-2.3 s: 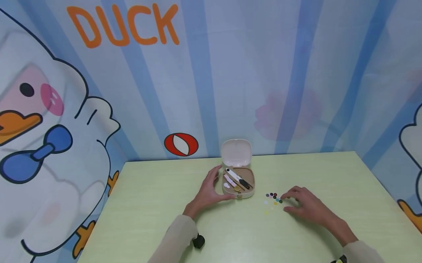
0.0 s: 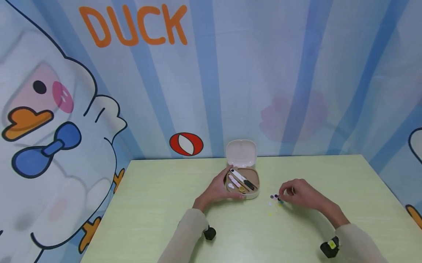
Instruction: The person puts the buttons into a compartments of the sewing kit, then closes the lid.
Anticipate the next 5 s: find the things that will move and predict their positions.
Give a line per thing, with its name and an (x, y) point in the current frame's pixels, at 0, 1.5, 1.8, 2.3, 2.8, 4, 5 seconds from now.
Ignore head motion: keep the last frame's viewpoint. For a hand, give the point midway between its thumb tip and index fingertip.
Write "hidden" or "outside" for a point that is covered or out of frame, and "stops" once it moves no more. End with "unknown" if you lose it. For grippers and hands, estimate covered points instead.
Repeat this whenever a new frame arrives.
dark green button: (280, 199) (256, 182) stops
light pink button: (284, 198) (284, 198) (284, 198) (284, 198) (284, 198) (285, 193) (257, 177)
right hand: (274, 192) (252, 173) (262, 176) (277, 192) (278, 196) (279, 189) (252, 175)

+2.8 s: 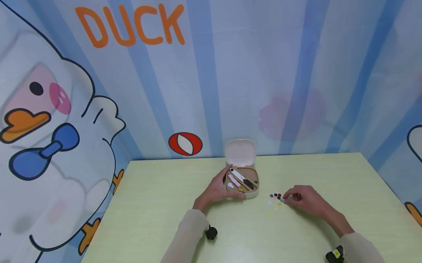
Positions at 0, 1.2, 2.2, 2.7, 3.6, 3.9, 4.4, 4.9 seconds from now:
light pink button: (284, 197) (285, 192) (257, 176) stops
right hand: (278, 195) (278, 187) (251, 174) (250, 173) (271, 183) (273, 188) (273, 190) (275, 191)

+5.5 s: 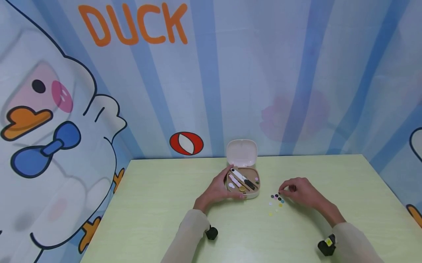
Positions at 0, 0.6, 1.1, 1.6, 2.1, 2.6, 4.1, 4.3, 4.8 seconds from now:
dark red button: (280, 192) (270, 184) (260, 180) (255, 180) stops
right hand: (274, 188) (265, 179) (255, 177) (251, 176) (249, 175) (258, 173) (275, 197) stops

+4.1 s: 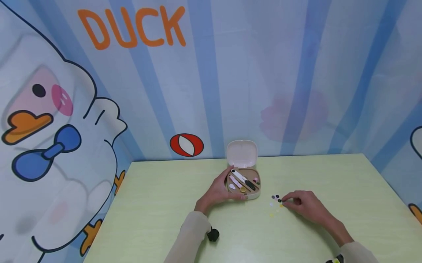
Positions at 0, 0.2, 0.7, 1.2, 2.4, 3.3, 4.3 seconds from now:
light blue button: (283, 202) (284, 203) (286, 203) (283, 200) (260, 180) (252, 178) (252, 179)
right hand: (276, 198) (277, 198) (279, 199) (277, 194) (255, 177) (248, 174) (258, 176)

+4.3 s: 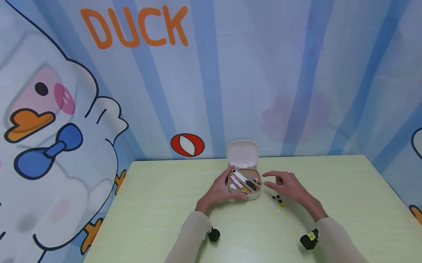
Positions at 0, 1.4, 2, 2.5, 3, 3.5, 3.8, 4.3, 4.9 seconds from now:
bright yellow button: (282, 205) (282, 205) (281, 205) (281, 204) (274, 195) (265, 184) (260, 178) (256, 177) (255, 175)
right hand: (259, 177) (276, 200) (275, 200) (275, 200) (269, 191) (260, 181) (255, 176) (252, 173) (250, 171)

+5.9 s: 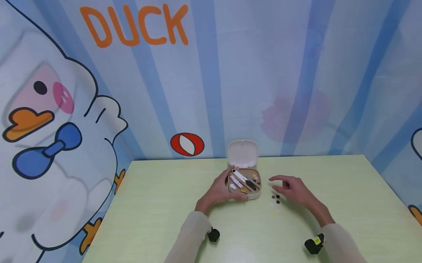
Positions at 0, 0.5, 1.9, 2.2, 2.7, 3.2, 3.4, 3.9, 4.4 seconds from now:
dark purple button: (278, 197) (278, 197) (278, 196) (275, 192) (267, 186) (259, 181) stops
right hand: (266, 180) (270, 188) (272, 192) (270, 189) (262, 183) (255, 178) (254, 177) (253, 176) (254, 174)

